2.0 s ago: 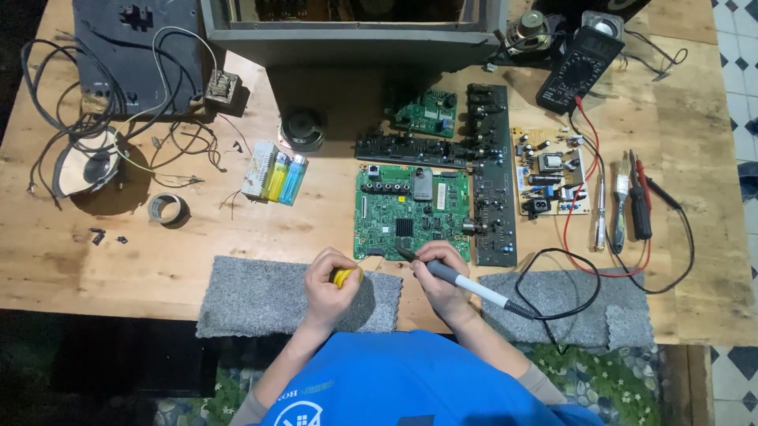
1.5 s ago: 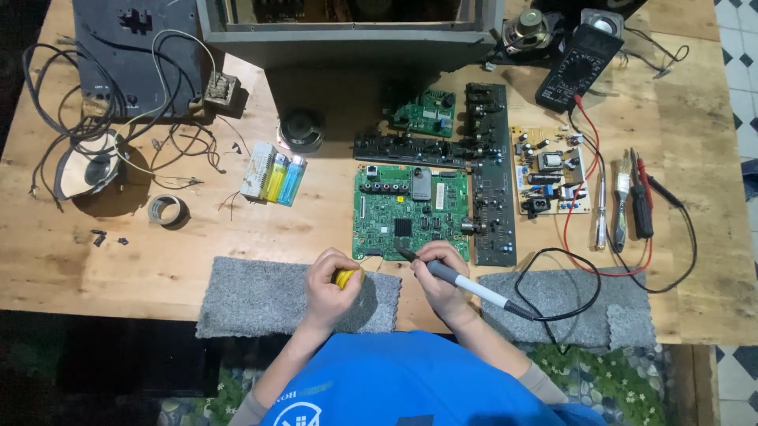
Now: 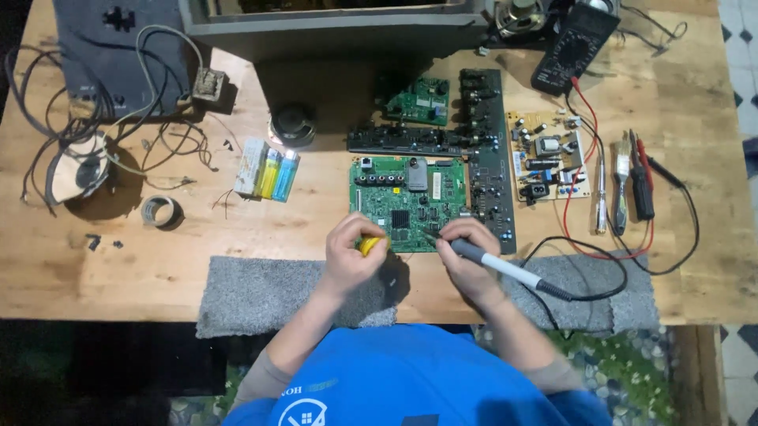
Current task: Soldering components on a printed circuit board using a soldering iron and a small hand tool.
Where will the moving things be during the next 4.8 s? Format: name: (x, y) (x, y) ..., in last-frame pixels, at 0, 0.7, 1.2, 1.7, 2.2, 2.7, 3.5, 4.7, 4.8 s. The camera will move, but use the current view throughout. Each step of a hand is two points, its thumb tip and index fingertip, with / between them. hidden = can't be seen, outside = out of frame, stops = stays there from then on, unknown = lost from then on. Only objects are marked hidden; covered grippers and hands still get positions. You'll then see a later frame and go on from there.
gray and white soldering iron: (491, 260) (477, 245) (472, 245) (473, 245) (474, 245) (476, 245) (481, 241) (481, 234) (481, 233)
small yellow solder spool: (371, 245) (347, 254) (343, 253) (342, 253) (344, 251) (345, 253) (344, 253) (352, 253) (352, 253)
left hand: (387, 239)/(383, 237) (362, 250)/(359, 248) (359, 249)/(356, 248) (360, 248)/(356, 248) (361, 248)/(357, 247) (362, 250)/(358, 249) (360, 253)/(356, 251) (368, 254)/(364, 250) (367, 255)/(364, 250)
right hand: (436, 235)/(442, 241) (422, 232)/(430, 235) (417, 233)/(424, 236) (418, 233)/(426, 237) (420, 234)/(427, 237) (421, 234)/(429, 239) (426, 234)/(434, 238) stops

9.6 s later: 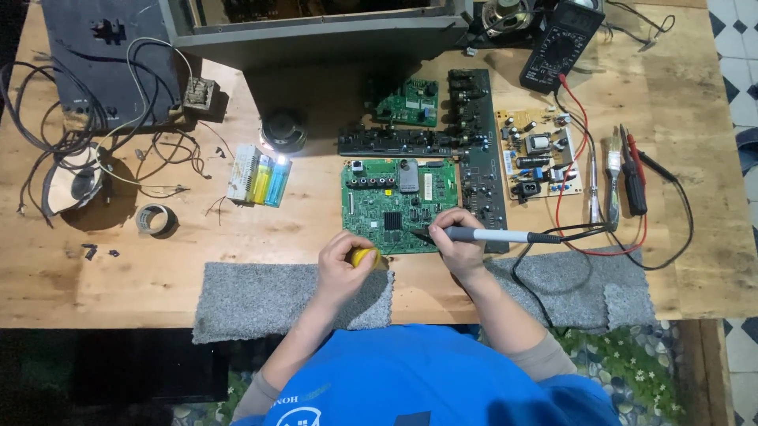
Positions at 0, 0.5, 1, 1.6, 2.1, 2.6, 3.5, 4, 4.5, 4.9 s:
gray and white soldering iron: (483, 234) (482, 234) (507, 212) (474, 199) (464, 206) (469, 206) (466, 207) (473, 205) (469, 203) (481, 200)
small yellow solder spool: (361, 257) (362, 258) (358, 222) (356, 206) (356, 207) (357, 206) (361, 206) (366, 212) (368, 213) (360, 210)
left hand: (375, 252)/(371, 249) (375, 252)/(371, 249) (372, 223)/(370, 217) (371, 207)/(369, 203) (369, 209)/(369, 205) (372, 206)/(371, 203) (372, 204)/(373, 201) (380, 211)/(380, 208) (381, 213)/(381, 210) (372, 212)/(373, 209)
right hand: (428, 223)/(438, 228) (428, 222)/(436, 226) (451, 204)/(457, 209) (428, 188)/(433, 199) (416, 196)/(423, 206) (420, 191)/(426, 202) (419, 191)/(425, 200) (425, 193)/(433, 206) (421, 193)/(429, 205) (431, 190)/(438, 204)

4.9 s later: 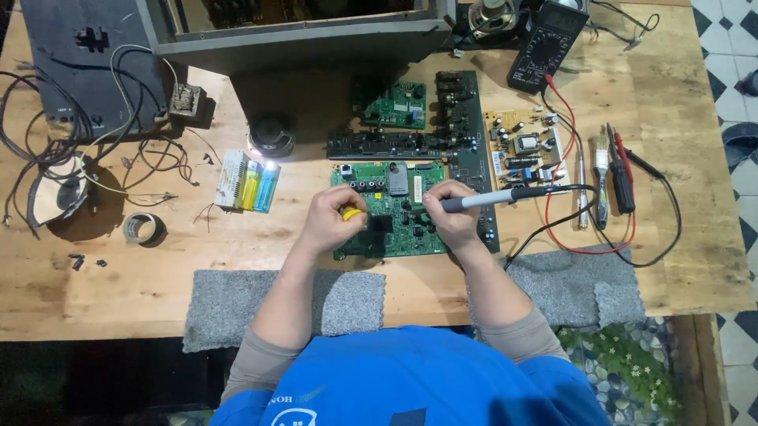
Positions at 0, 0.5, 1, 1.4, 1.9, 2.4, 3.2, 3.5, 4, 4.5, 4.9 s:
gray and white soldering iron: (471, 201) (474, 207) (425, 245) (413, 258) (462, 220) (460, 220) (446, 228) (446, 229) (459, 220) (466, 214) (465, 214)
right hand: (422, 192)/(429, 207) (422, 196)/(430, 210) (391, 224)/(401, 235) (383, 231)/(396, 238) (414, 204)/(421, 219) (410, 204)/(418, 220) (397, 216)/(408, 229) (398, 216)/(408, 229) (407, 210)/(415, 223) (415, 202)/(423, 216) (414, 203)/(424, 216)

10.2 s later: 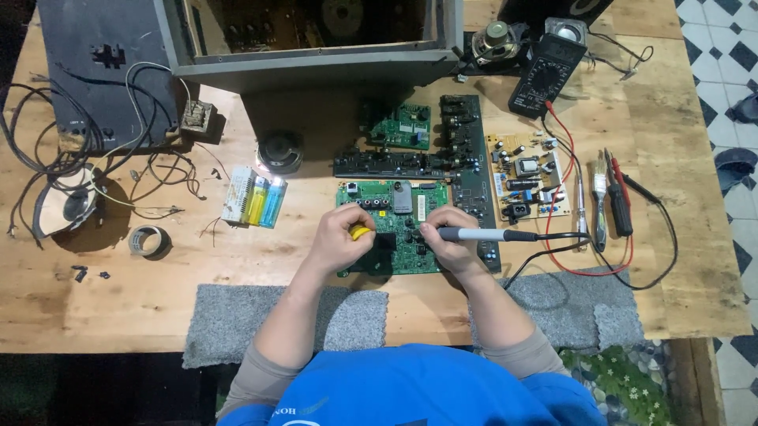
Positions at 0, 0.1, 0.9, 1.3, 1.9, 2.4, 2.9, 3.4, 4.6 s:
gray and white soldering iron: (468, 234) (468, 234) (474, 233) (472, 234) (467, 233) (483, 227) (476, 228) (469, 230) (469, 230)
left hand: (370, 234)/(374, 230) (371, 235)/(373, 230) (371, 227)/(372, 224) (375, 230)/(374, 226) (377, 230)/(375, 227) (380, 234)/(379, 231) (387, 239)/(384, 236) stops
right hand: (420, 221)/(428, 235) (420, 221)/(428, 235) (425, 214)/(431, 228) (423, 214)/(429, 227) (420, 216)/(427, 228) (436, 215)/(440, 230) (432, 214)/(436, 232) (425, 215)/(433, 232) (426, 216)/(432, 232)

